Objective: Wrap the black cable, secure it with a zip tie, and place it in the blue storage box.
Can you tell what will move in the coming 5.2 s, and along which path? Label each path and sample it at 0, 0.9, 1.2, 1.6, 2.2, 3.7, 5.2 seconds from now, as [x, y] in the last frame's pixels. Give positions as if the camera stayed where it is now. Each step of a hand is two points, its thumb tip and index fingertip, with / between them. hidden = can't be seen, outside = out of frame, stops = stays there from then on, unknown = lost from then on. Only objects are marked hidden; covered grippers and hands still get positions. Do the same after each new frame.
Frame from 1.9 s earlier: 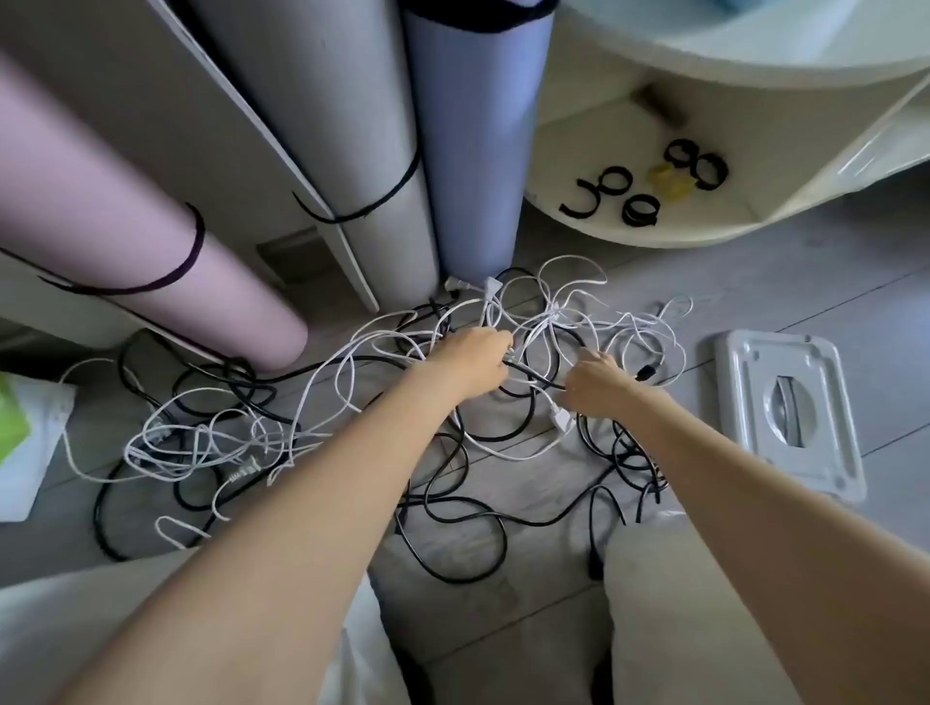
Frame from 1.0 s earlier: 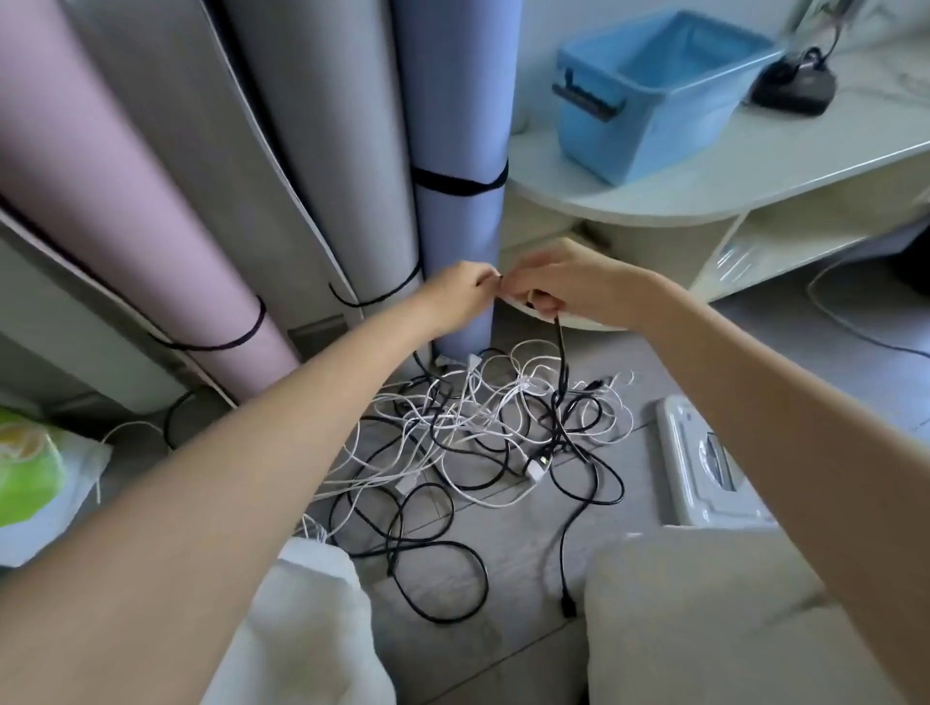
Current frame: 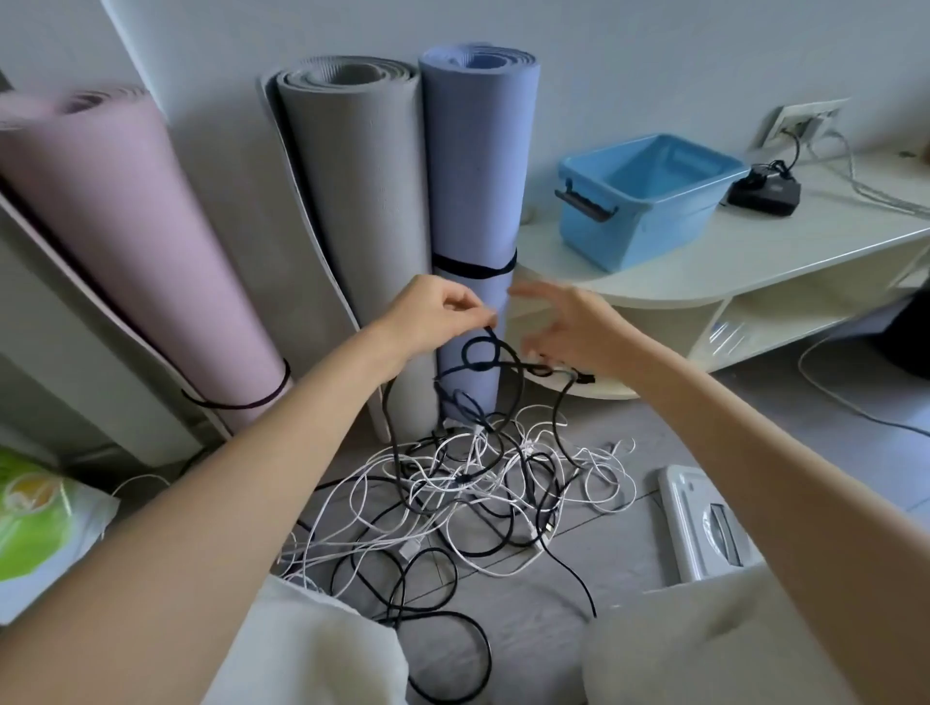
long black cable: [501, 400] [499, 423] [533, 368] [535, 374] [504, 386] [518, 438] [541, 463]
left hand: [496, 313]/[493, 322] [501, 366]/[473, 368] [457, 313]/[417, 330] [490, 372]/[481, 338] [475, 289]/[486, 305] [468, 139]/[488, 170] [439, 258]/[460, 258]
right hand: [530, 348]/[504, 298] [518, 360]/[519, 354] [621, 285]/[629, 283] [552, 250]/[548, 293] [551, 293]/[567, 326] [489, 354]/[490, 347] [474, 341]/[455, 358]

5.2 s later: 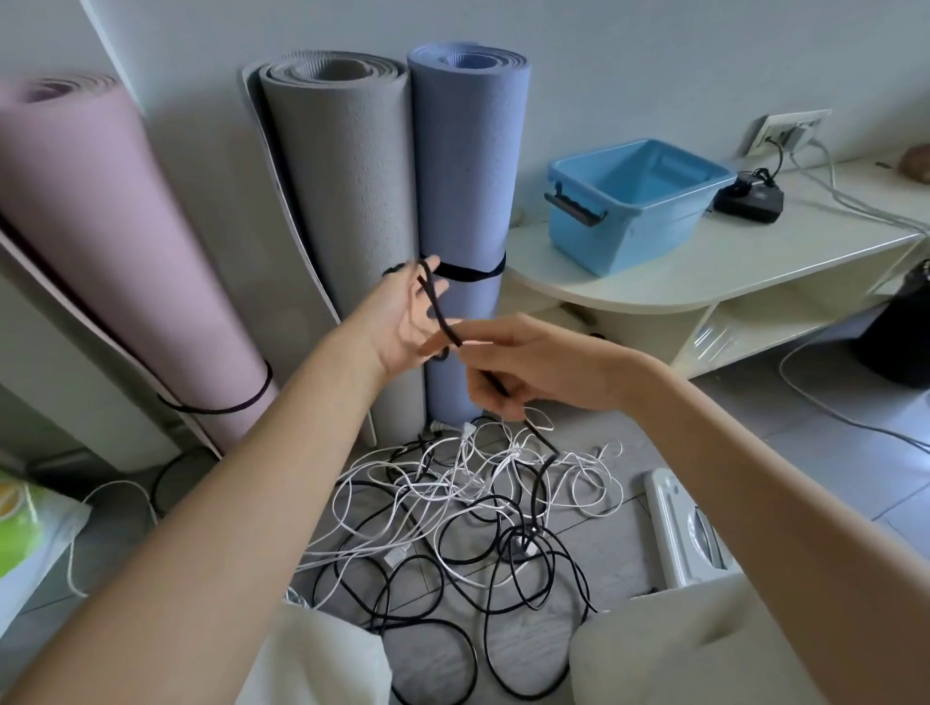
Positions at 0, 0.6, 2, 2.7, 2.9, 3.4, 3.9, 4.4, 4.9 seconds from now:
long black cable: [530, 472] [528, 491] [509, 453] [472, 398] [468, 349] [472, 400] [436, 315] [472, 391] [446, 346]
left hand: [427, 261]/[449, 261] [504, 389]/[551, 405] [500, 392]/[537, 419] [394, 207]/[419, 206] [476, 199]/[529, 196] [480, 379]/[499, 394] [393, 230]/[414, 232] [511, 343]/[564, 363] [445, 298]/[467, 300]
right hand: [463, 347]/[443, 364] [520, 394]/[574, 383] [515, 373]/[584, 355] [465, 398]/[464, 449] [473, 399]/[544, 425] [571, 270]/[601, 302] [482, 375]/[461, 408] [537, 368]/[577, 372] [541, 300]/[484, 304]

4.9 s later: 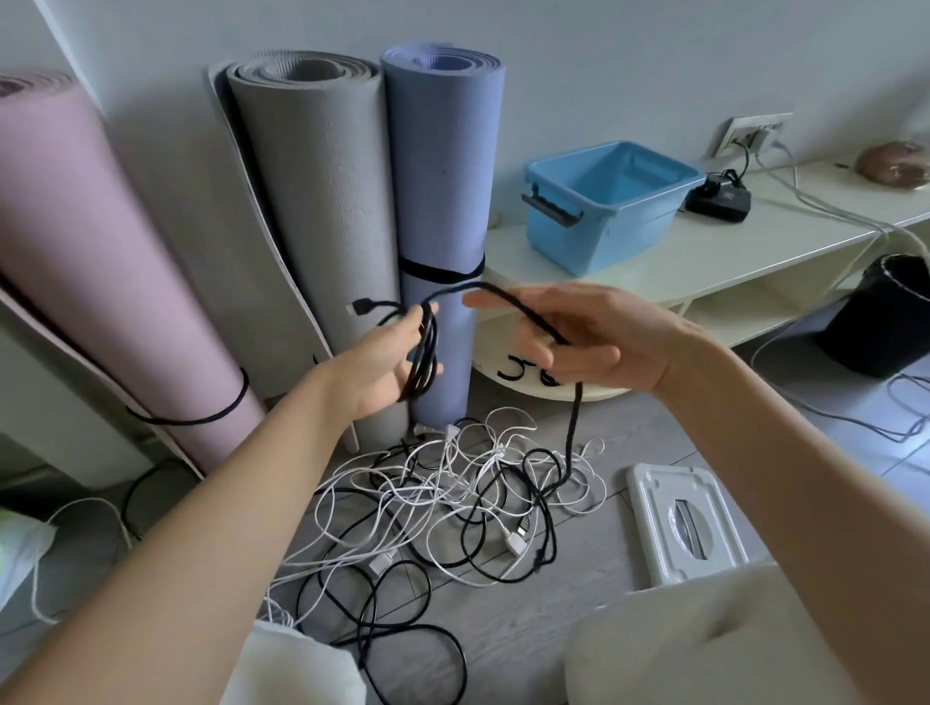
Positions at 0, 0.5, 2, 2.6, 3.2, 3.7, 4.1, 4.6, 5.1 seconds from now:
long black cable: [427, 349] [479, 327] [466, 391] [430, 395] [381, 278] [459, 396] [421, 374] [402, 251] [454, 429]
left hand: [425, 300]/[447, 302] [508, 251]/[568, 262] [514, 340]/[561, 376] [447, 348]/[447, 384] [348, 232]/[382, 231] [504, 350]/[548, 394] [429, 325]/[445, 357] [407, 187]/[446, 178] [511, 387]/[538, 436]
right hand: [521, 301]/[464, 306] [474, 405]/[530, 442] [512, 359]/[530, 365] [545, 334]/[520, 325] [489, 337]/[478, 368] [505, 374]/[564, 382] [535, 297]/[501, 322] [477, 430]/[518, 454] [513, 387]/[550, 381]

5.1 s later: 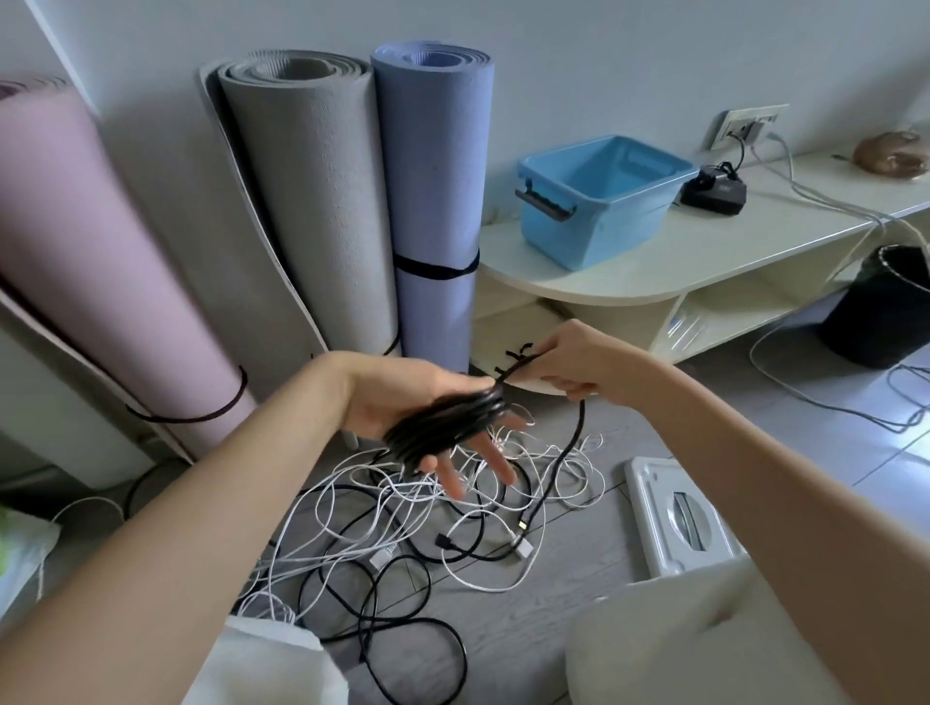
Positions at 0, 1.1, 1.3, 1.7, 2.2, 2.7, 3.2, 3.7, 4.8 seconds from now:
long black cable: [448, 422] [428, 314] [461, 415] [410, 397] [408, 309] [439, 331] [446, 358] [482, 365] [494, 399]
left hand: [502, 379]/[530, 428] [455, 262]/[515, 274] [515, 383]/[546, 424] [428, 353]/[449, 390] [415, 272]/[459, 262] [452, 264]/[530, 304] [476, 310]/[543, 371] [484, 311]/[480, 349] [489, 337]/[492, 355]
right hand: [506, 380]/[542, 373] [453, 422]/[525, 457] [502, 406]/[533, 417] [526, 294]/[535, 325] [445, 427]/[455, 462] [487, 356]/[512, 360] [480, 311]/[445, 301] [492, 309]/[491, 331] [495, 379]/[503, 383]

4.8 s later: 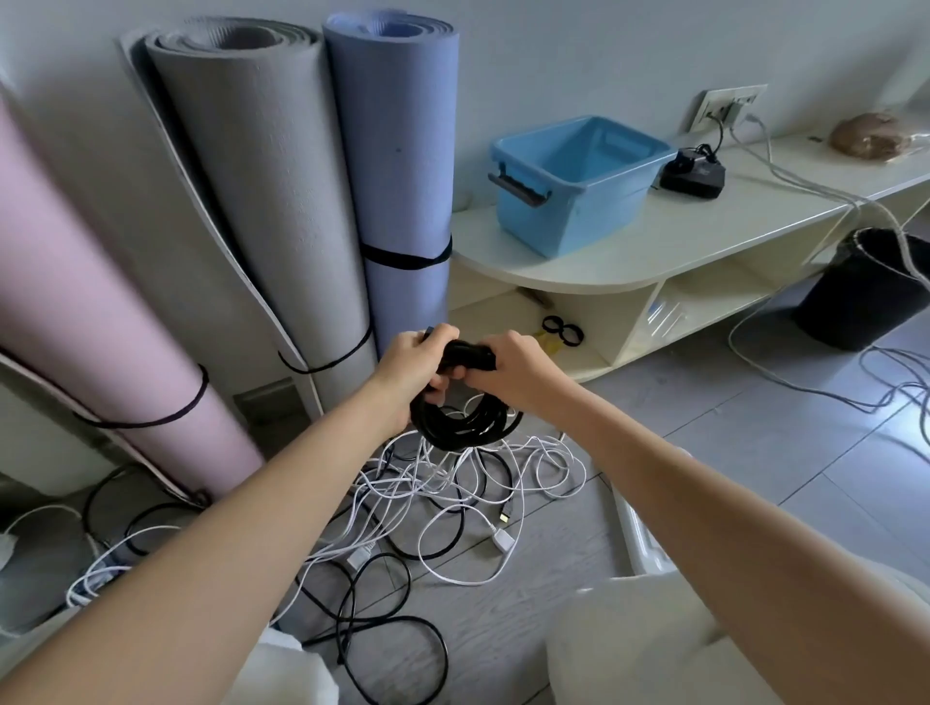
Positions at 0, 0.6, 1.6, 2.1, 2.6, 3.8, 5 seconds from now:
long black cable: [465, 395] [445, 414] [447, 424] [453, 430] [431, 397] [442, 381] [452, 373]
black cable tie strap: [528, 357] [528, 357] [528, 357] [519, 365] [434, 347] [455, 308] [447, 325]
left hand: [458, 331]/[462, 349] [456, 379]/[445, 381] [453, 390]/[446, 393] [457, 397]/[449, 400] [425, 356]/[419, 361] [436, 318]/[414, 338] [459, 333]/[457, 319]
right hand: [467, 374]/[475, 378] [506, 367]/[500, 368] [501, 376]/[491, 371] [538, 365]/[525, 359] [438, 345]/[436, 335] [473, 283]/[468, 275] [437, 301]/[439, 329]

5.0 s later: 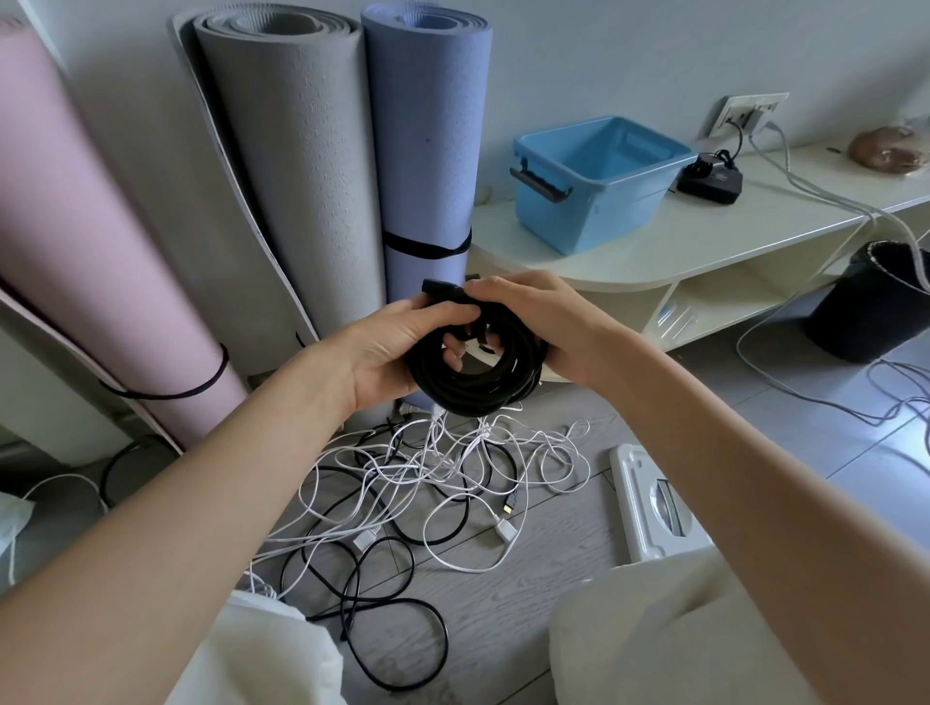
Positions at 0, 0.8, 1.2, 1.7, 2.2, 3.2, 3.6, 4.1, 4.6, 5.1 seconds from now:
long black cable: [474, 356] [473, 356] [462, 362] [471, 351] [469, 357] [489, 388] [502, 391] [492, 389] [495, 393] [477, 349]
black cable tie strap: [474, 308] [458, 305] [445, 316] [460, 309] [473, 306] [500, 301] [502, 313] [515, 339] [522, 347] [487, 301]
left hand: [483, 318]/[482, 305] [471, 344]/[478, 336] [450, 366]/[458, 357] [468, 330]/[475, 313] [453, 288]/[462, 294] [488, 322]/[489, 311] [505, 361]/[502, 327] [504, 362]/[514, 324] [510, 362]/[528, 323] [466, 307]/[476, 288]
right hand: [463, 287]/[464, 314] [458, 302]/[445, 276] [445, 318]/[425, 280] [459, 295]/[441, 278] [449, 288]/[442, 274] [498, 260]/[491, 256] [485, 279]/[481, 276] [477, 314]/[466, 311] [491, 334]/[474, 328] [473, 341]/[454, 293]

